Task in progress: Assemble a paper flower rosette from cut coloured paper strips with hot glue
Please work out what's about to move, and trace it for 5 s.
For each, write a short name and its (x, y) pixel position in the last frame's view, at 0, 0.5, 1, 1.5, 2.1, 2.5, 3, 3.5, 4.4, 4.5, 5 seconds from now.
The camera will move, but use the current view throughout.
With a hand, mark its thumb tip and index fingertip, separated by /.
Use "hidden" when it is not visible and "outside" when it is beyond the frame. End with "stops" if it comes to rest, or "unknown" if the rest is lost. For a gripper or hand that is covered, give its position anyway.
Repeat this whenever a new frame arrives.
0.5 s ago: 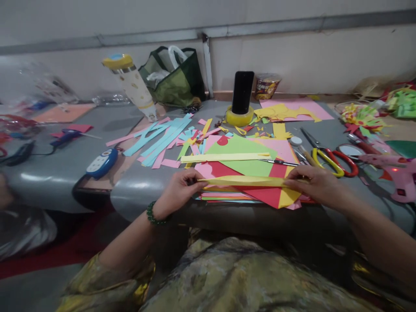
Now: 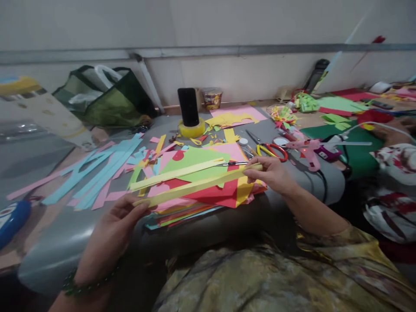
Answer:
pale yellow folded paper strip: (200, 185) (198, 185) (201, 183) (201, 183) (208, 184) stops
right hand: (241, 172)/(245, 173) (244, 170)/(246, 173) (246, 168)/(250, 171) (243, 169)/(249, 171) (239, 174)/(241, 173) (240, 172)/(234, 162) (243, 183)/(233, 183) (240, 190)/(218, 186) (254, 186)/(241, 184) (253, 186)/(240, 183) (252, 189)/(242, 179)

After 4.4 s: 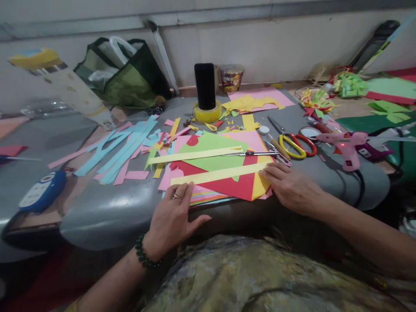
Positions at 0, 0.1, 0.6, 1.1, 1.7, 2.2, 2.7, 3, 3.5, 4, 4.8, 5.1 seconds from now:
slim black and silver craft knife: (257, 153) (257, 153) (257, 153) (257, 153) (261, 153) (302, 166) (306, 168) (299, 172) (303, 176) (303, 179) (298, 176) (302, 176)
left hand: (208, 213)/(196, 183) (206, 210)/(193, 182) (197, 204)/(192, 179) (196, 204)/(195, 177) (244, 174)/(239, 165) (246, 170)/(247, 170) (246, 171)/(249, 173) (247, 171)/(248, 174) (267, 192)/(262, 168) (269, 195)/(262, 168) (250, 197)/(243, 168) (253, 197)/(244, 168)
right hand: (272, 180)/(257, 176) (271, 181)/(256, 175) (270, 183)/(259, 171) (277, 176)/(272, 168) (274, 152)/(271, 156) (314, 171)/(306, 171) (317, 172)/(308, 173) (312, 174)/(304, 176) (305, 177)/(298, 178) (311, 182)/(304, 184) (302, 179)/(295, 180) (307, 178)/(301, 180)

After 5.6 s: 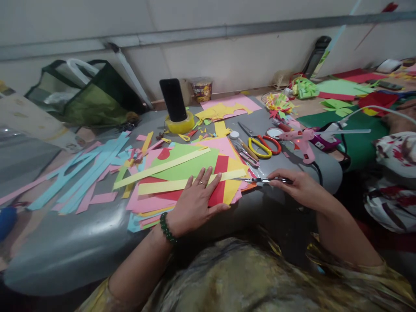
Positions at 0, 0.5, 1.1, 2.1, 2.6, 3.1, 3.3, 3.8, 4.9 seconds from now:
pale yellow folded paper strip: (195, 182) (195, 182) (199, 183) (201, 182) (213, 180) (214, 181) (214, 181) (216, 181) (219, 180)
slim black and silver craft knife: (265, 180) (260, 179) (261, 181) (249, 184) (254, 181) (252, 185) (249, 186) (248, 184) (233, 189)
left hand: (230, 205)/(220, 175) (233, 204)/(221, 174) (239, 207)/(228, 176) (221, 213)/(210, 178) (235, 208)/(220, 175) (236, 212)/(221, 175) (237, 212)/(221, 175) (208, 211)/(199, 179) (216, 214)/(205, 178)
right hand: (267, 180)/(264, 183) (266, 179)/(262, 181) (264, 182)/(262, 184) (250, 185)/(248, 187) (258, 181)/(256, 183) (256, 186)/(254, 188) (253, 187)/(251, 188) (251, 184)/(249, 186) (239, 189)/(238, 192)

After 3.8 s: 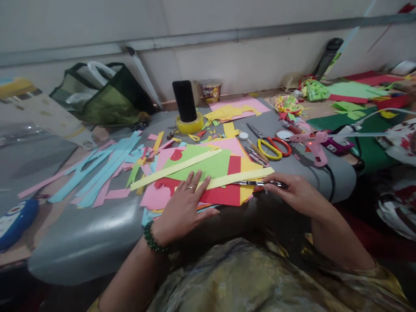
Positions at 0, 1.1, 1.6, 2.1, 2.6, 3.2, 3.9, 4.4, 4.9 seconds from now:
slim black and silver craft knife: (259, 184) (244, 188) (239, 189) (236, 193) (244, 188) (243, 192) (237, 194) (235, 196) (236, 198)
left hand: (219, 210)/(209, 178) (227, 212)/(214, 177) (209, 221)/(196, 179) (211, 223)/(197, 179) (225, 215)/(209, 179) (220, 228)/(210, 181) (202, 236)/(211, 186) unknown
right hand: (263, 184)/(259, 186) (250, 189)/(248, 192) (244, 189)/(243, 191) (241, 194)/(240, 197) (249, 190)/(250, 192) (245, 192)/(246, 195) (240, 196)/(239, 197) (238, 198)/(240, 201) (238, 200)/(241, 202)

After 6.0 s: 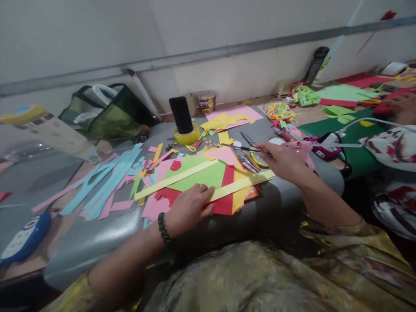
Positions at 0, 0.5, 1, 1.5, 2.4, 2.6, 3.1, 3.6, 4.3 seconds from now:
pale yellow folded paper strip: (235, 186) (196, 175) (188, 172) (205, 154) (218, 157) (216, 156) (211, 153) stops
pale yellow folded paper strip: (177, 178) (177, 178) (177, 178) (177, 178) (173, 157) (183, 149) (178, 157) (176, 163) (193, 159)
slim black and silver craft knife: (256, 150) (244, 153) hidden hidden hidden hidden hidden (231, 147) (231, 147)
left hand: (209, 204)/(214, 193) (193, 185)/(191, 189) (182, 183)/(185, 180) (154, 147)/(156, 147) (174, 144)/(173, 136) (180, 137)/(179, 129) (172, 145)/(171, 142) (171, 143)/(174, 139) (188, 146)/(192, 155)
right hand: (258, 153)/(253, 150) (244, 156)/(242, 156) (200, 171)/(193, 161) (189, 146)/(189, 142) (181, 142)/(194, 155) (180, 159)/(196, 160) (188, 139)/(185, 137) (175, 182)/(186, 192) (182, 149)/(192, 154)

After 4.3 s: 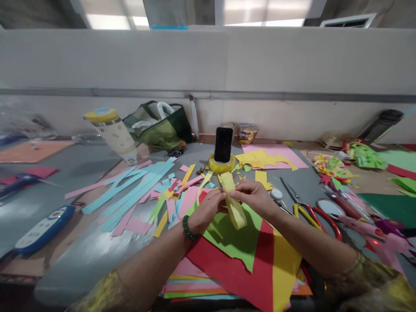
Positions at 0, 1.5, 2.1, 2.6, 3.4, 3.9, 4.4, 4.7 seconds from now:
pale yellow folded paper strip: (235, 206) (238, 203) (239, 206) (238, 205) (235, 201) (214, 178) (214, 174) (214, 174)
left hand: (236, 192)/(234, 199) (234, 186)/(227, 193) (235, 187)/(229, 195) (235, 186)/(227, 197) (231, 184)/(225, 194) (209, 169)/(204, 177) (206, 167)/(204, 175) (204, 168)/(203, 174)
right hand: (227, 193)/(233, 197) (226, 193)/(233, 200) (229, 192)/(234, 200) (230, 192)/(234, 200) (227, 193)/(233, 202) (228, 195)/(235, 195) (233, 186)/(239, 180) (235, 184)/(241, 180)

